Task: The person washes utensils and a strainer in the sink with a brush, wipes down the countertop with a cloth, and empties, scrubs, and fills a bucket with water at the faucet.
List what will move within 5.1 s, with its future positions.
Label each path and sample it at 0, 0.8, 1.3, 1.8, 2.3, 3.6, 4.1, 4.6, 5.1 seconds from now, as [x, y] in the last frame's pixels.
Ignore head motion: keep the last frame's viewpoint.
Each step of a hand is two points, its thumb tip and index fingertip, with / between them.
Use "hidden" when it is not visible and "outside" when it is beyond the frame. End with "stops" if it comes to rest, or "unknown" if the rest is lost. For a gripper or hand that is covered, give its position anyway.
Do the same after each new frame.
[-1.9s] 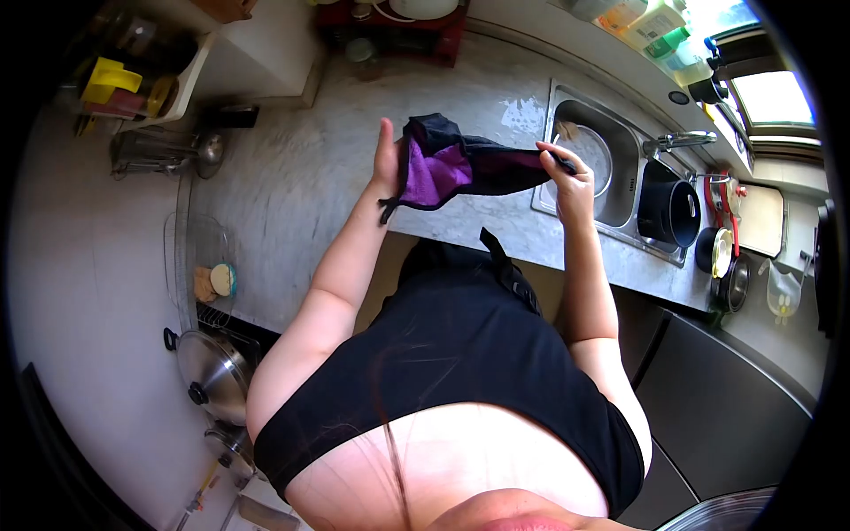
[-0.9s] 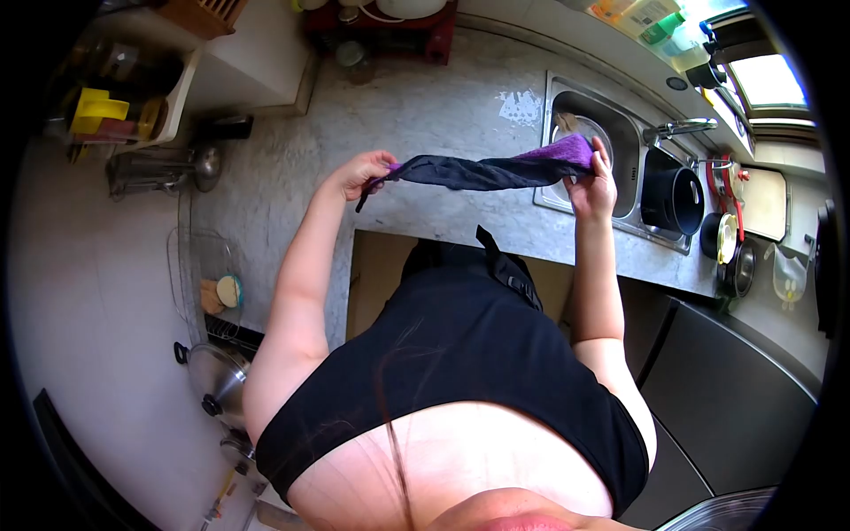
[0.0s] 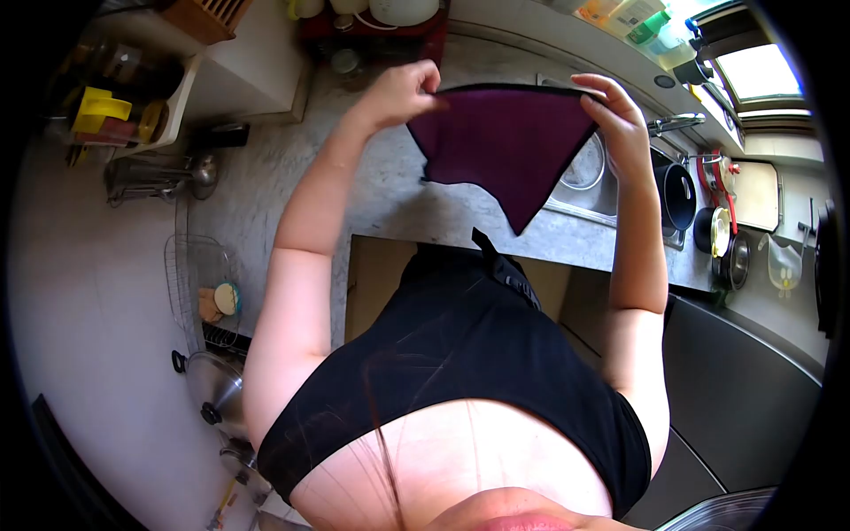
purple and black cloth: [502, 143] [461, 174] [459, 171] [451, 155] [506, 122] [494, 77] [480, 80] [455, 104] [434, 102]
left hand: [443, 102]/[431, 86] [406, 198]/[416, 191] [424, 207]/[431, 197] [400, 137]/[390, 119] [383, 143]/[368, 125] [381, 145]/[369, 125] [380, 144]/[367, 126] [379, 143]/[358, 123] [367, 65]/[338, 58]
right hand: [586, 97]/[577, 78] [519, 203]/[512, 195] [492, 212]/[490, 196] [487, 157]/[478, 136] [509, 111]/[517, 104] [455, 74]/[452, 70] [476, 79]/[477, 69] [425, 93]/[431, 82] [401, 89]/[408, 76]

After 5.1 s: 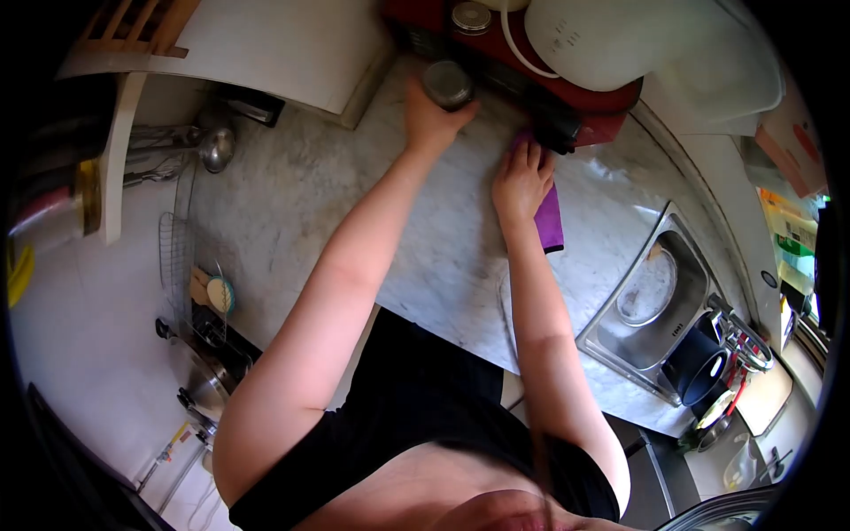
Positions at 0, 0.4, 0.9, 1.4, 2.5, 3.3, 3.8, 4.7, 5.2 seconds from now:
purple and black cloth: [543, 202] [521, 185] [460, 129] [434, 133] [388, 130] [434, 229] [391, 216] [514, 304] [658, 219]
glass jar with lid: [448, 86] [389, 176] [336, 269] [339, 308] [313, 307] [306, 322] [303, 311] [387, 69] [396, 79]
left hand: [478, 106]/[437, 70] [411, 189]/[383, 162] [354, 287]/[325, 251] [354, 326]/[325, 290] [321, 325]/[301, 289] [315, 344]/[288, 302] [312, 328]/[288, 293] [423, 89]/[371, 60] [315, 268]/[290, 242]
right hand: [509, 155]/[527, 139] [487, 135]/[503, 114] [412, 95]/[419, 74] [375, 114]/[377, 108] [350, 126]/[347, 109] [411, 240]/[404, 225] [357, 237]/[346, 214] [493, 305]/[496, 277] [645, 187]/[658, 175]

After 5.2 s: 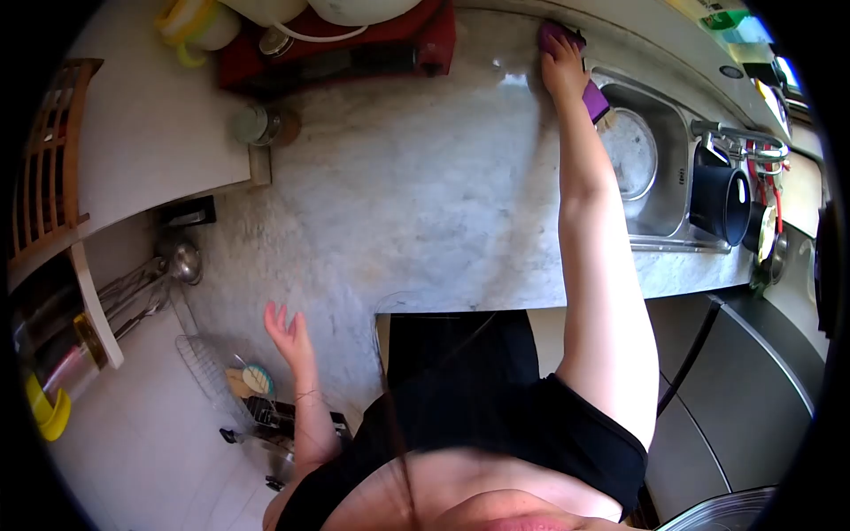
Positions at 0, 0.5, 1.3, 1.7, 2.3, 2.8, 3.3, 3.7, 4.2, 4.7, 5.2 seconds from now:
purple and black cloth: [579, 80] [557, 278] [671, 267] [674, 265] [613, 221] [627, 134] [659, 283] [711, 284] [738, 270] [743, 272] [737, 263]
dark blue plastic bucket: [720, 199] [720, 199] [720, 199] [720, 199] [720, 199] [720, 199] [720, 199] [720, 199] [720, 199] [740, 205] [755, 259]
dark bucket rim ring: [736, 206] [736, 206] [736, 206] [736, 206] [736, 206] [736, 206] [736, 206] [736, 206] [736, 206] [756, 212] [776, 269]
small white and orange bottle: hidden hidden hidden hidden hidden hidden hidden [711, 201] [711, 201] [732, 216] hidden
left hand: [299, 312]/[269, 302] [339, 251]/[314, 223] [458, 305]/[438, 279] [528, 338]/[508, 319] [527, 361]/[503, 348] [520, 376]/[494, 365] [545, 332]/[533, 306] [590, 333]/[588, 305] [751, 280]/[761, 262] [751, 256]/[750, 250] [757, 324]/[760, 321]
right hand: [545, 60]/[550, 42] [538, 291]/[533, 265] [652, 255]/[657, 244] [654, 255]/[661, 242] [591, 175]/[607, 153] [594, 102]/[601, 89] [633, 278]/[637, 267] [700, 262]/[708, 257] [733, 250]/[737, 247] [737, 252]/[746, 249] [727, 253]/[730, 244]

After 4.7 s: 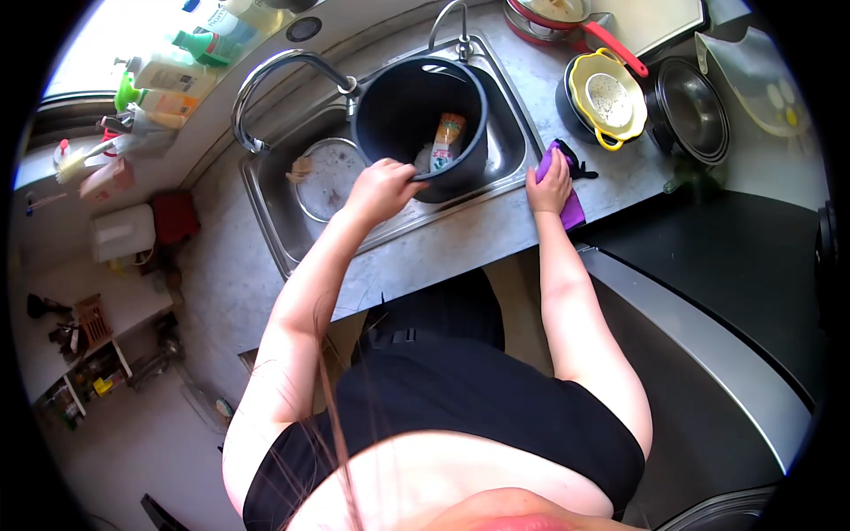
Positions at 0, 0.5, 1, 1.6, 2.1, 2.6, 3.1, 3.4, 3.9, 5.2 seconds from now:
purple and black cloth: [563, 189] [540, 185] [452, 218] [528, 195] [435, 247] stops
dark blue plastic bucket: [421, 126] [322, 218] [262, 291] [256, 288] [245, 289] [286, 328] [274, 339] [255, 339] [229, 330] [247, 221]
dark bucket rim ring: [420, 117] [287, 223] [216, 310] [206, 311] [244, 290] [289, 323] [282, 331] [259, 325] [239, 319] [247, 187]
small white and orange bottle: [446, 142] hidden hidden hidden [290, 283] [277, 295] [265, 306] [258, 313] [423, 158] [426, 132]
left hand: [424, 186]/[412, 181] [312, 311]/[307, 306] [264, 363]/[257, 364] [243, 358]/[241, 361] [256, 364]/[241, 368] [274, 378]/[260, 380] [271, 384]/[258, 387] [258, 376]/[246, 381] [248, 375]/[235, 380] [256, 239]/[241, 244]
right hand: [538, 168]/[554, 151] [509, 183]/[509, 169] [412, 226]/[413, 214] [494, 197]/[504, 178] [415, 229]/[415, 220] [295, 337]/[283, 312] [306, 311]/[293, 291] [231, 368]/[194, 344] [392, 190]/[381, 165] [345, 134]/[347, 120]

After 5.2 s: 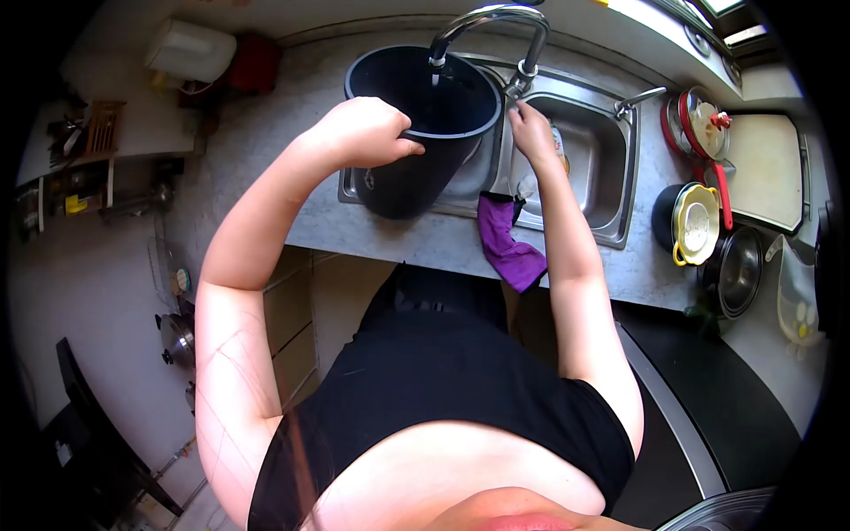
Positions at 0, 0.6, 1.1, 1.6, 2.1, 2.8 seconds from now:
purple and black cloth: [507, 243] [507, 243] [507, 243] [507, 243] [507, 243] [456, 143]
dark blue plastic bucket: [420, 126] [428, 100] [406, 104] [418, 84] [438, 101] [416, 117]
dark bucket rim ring: [424, 92] [431, 102] [412, 96] [507, 161] [561, 150] [561, 150]
left hand: [415, 150]/[387, 142] [411, 165]/[408, 153] [395, 147]/[387, 136] [438, 189]/[453, 157] [444, 101]/[429, 98] [407, 120]/[406, 131]
right hand: [512, 110]/[516, 98] [483, 119]/[483, 103] [475, 101]/[489, 85] [568, 175]/[563, 156] [575, 201]/[606, 196] [466, 142]/[473, 125]

